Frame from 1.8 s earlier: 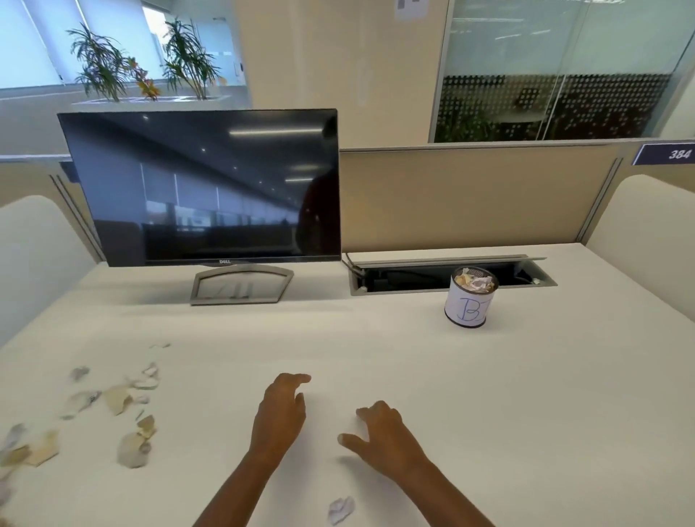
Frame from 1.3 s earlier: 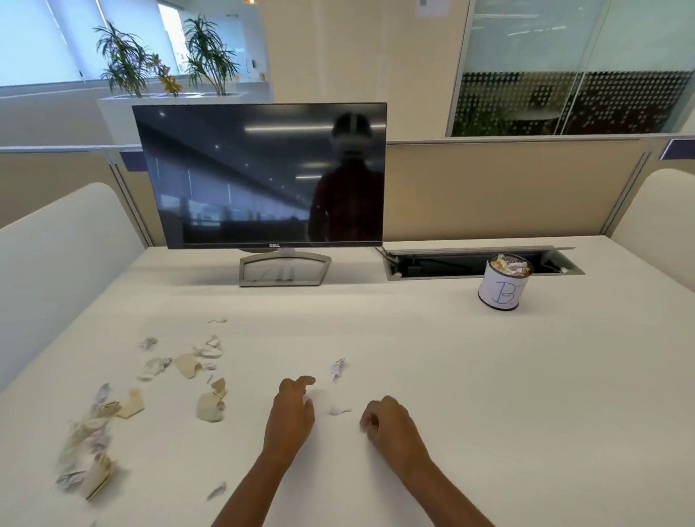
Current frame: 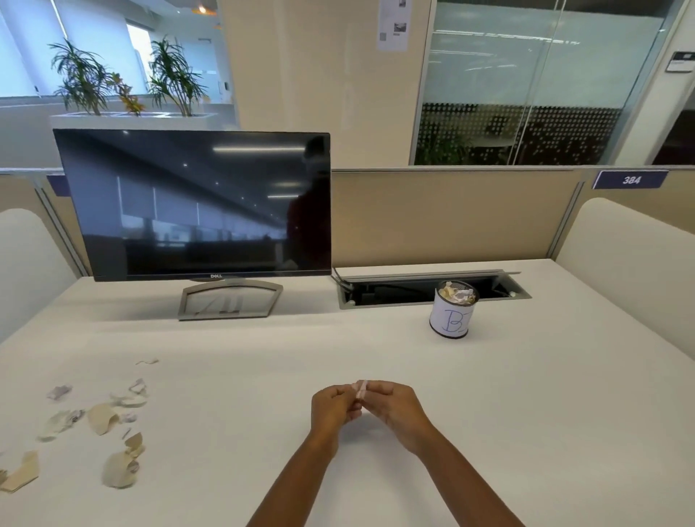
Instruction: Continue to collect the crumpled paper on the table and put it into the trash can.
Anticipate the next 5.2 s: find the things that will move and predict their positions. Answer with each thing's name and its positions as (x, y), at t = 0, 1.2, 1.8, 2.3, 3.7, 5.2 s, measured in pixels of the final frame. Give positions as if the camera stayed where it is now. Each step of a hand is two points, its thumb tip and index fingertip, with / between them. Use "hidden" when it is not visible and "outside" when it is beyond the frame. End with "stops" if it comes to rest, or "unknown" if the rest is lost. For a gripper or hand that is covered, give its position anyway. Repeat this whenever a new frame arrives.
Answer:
twisted white paper scrap: (361, 389) (453, 291) hidden hidden hidden hidden
crumpled beige and white paper scraps: (104, 419) (104, 419) (104, 419) (104, 419) hidden (228, 396)
left hand: (359, 384)/(364, 392) (402, 414)/(392, 385) (337, 384)/(332, 358) (136, 461)/(160, 414) (80, 360)/(79, 378) (206, 366)/(223, 357)
right hand: (360, 395)/(351, 391) (463, 285)/(453, 275) (404, 329)/(393, 317) (168, 446)/(173, 407) (153, 362)/(145, 357) (223, 381)/(217, 376)

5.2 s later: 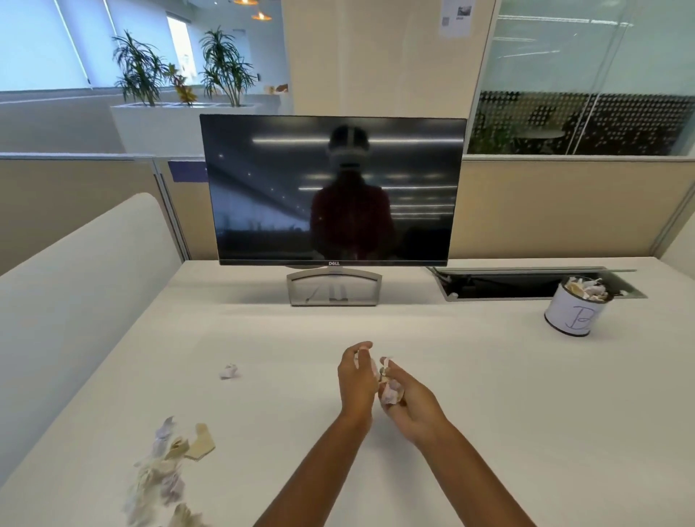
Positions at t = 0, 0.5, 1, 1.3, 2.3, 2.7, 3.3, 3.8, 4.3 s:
crumpled beige and white paper scraps: (384, 382) (477, 361) (555, 334) (599, 279) hidden hidden (593, 285) stops
left hand: (360, 352)/(373, 344) (466, 351)/(473, 335) (554, 304)/(527, 291) (570, 322)/(546, 301) (595, 315)/(581, 285) (595, 321)/(580, 287) (593, 323)/(583, 289) (594, 325)/(585, 288) (581, 328)/(578, 291)
right hand: (381, 368)/(377, 363) (475, 334)/(459, 302) (545, 320)/(529, 321) (600, 267)/(592, 272) (585, 298)/(568, 292) (576, 291)/(565, 294) (608, 286)/(595, 273) (589, 308)/(572, 291) (593, 312)/(571, 292)

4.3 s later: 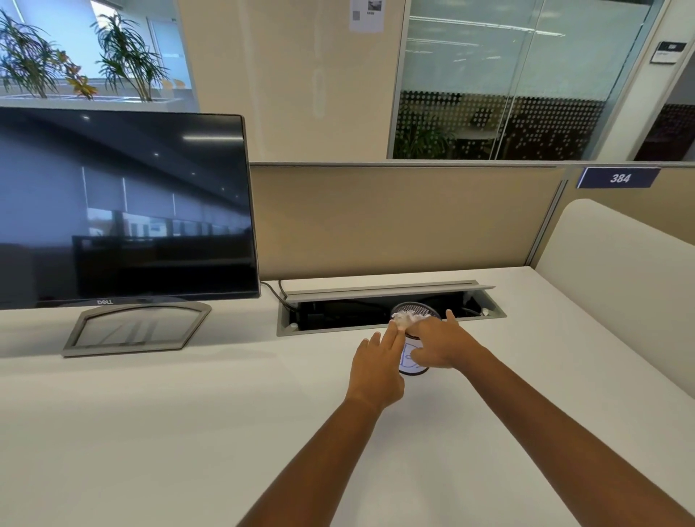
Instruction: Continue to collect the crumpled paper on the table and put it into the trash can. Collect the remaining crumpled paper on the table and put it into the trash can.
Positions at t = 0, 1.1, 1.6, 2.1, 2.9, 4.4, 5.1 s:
left hand: (401, 369)/(403, 323) (187, 502)/(199, 454) outside outside outside outside outside
right hand: (414, 350)/(401, 323) (199, 515)/(215, 464) outside outside outside outside outside

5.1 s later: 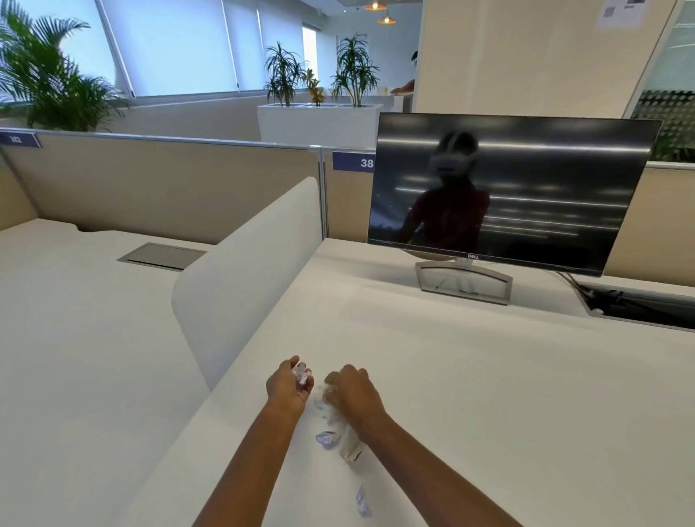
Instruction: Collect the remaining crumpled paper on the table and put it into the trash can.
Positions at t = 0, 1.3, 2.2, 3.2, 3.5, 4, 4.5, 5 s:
small white paper ball: (301, 373) (581, 363) outside hidden hidden hidden hidden hidden
crumpled off-white paper: (324, 400) outside outside hidden hidden hidden hidden hidden
left hand: (294, 364)/(300, 361) (594, 349)/(602, 347) outside outside outside outside outside outside
right hand: (332, 387)/(329, 379) outside outside outside outside outside outside outside

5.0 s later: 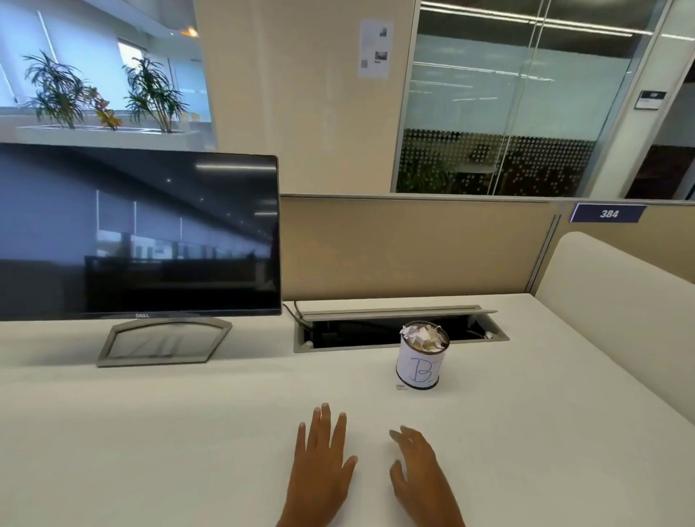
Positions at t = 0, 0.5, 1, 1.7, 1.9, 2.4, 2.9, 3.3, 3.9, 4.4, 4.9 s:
crumpled tan paper: hidden outside outside outside outside outside outside outside (341, 410) (409, 324) (425, 337)
pinkish-white paper ball: hidden outside outside outside outside outside outside outside (418, 415) (452, 323) hidden
left hand: (349, 437)/(334, 390) outside outside outside outside outside outside outside/(61, 495) (328, 400)/(336, 390) (398, 321)/(405, 316) (407, 334)/(411, 337)
right hand: (394, 449)/(392, 410) outside outside outside outside outside outside outside (414, 429)/(416, 422) (453, 326)/(450, 317) (435, 339)/(431, 326)

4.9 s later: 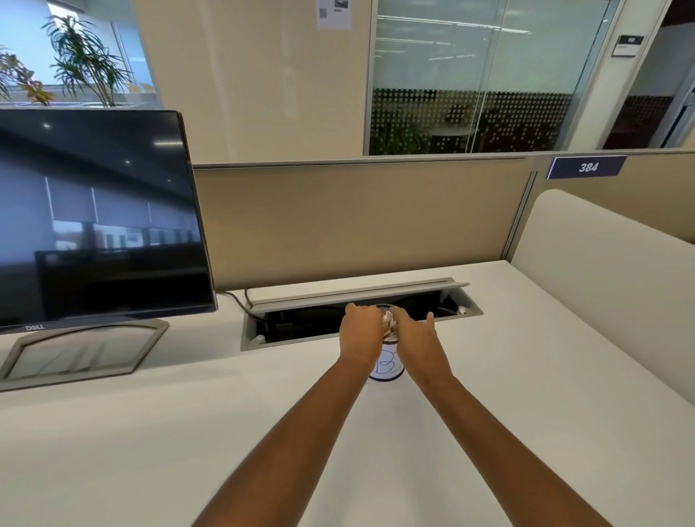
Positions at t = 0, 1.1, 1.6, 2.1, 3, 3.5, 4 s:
left hand: (367, 321)/(373, 324) (344, 326)/(356, 312) (360, 380)/(362, 376) (347, 329)/(347, 334) (370, 308)/(376, 318) (359, 320)/(361, 304) (360, 318)/(358, 304)
right hand: (399, 324)/(396, 309) (390, 347)/(385, 311) (366, 336)/(364, 308) (382, 329)/(374, 324) (386, 328)/(384, 307) (373, 329)/(377, 314) (391, 329)/(393, 297)

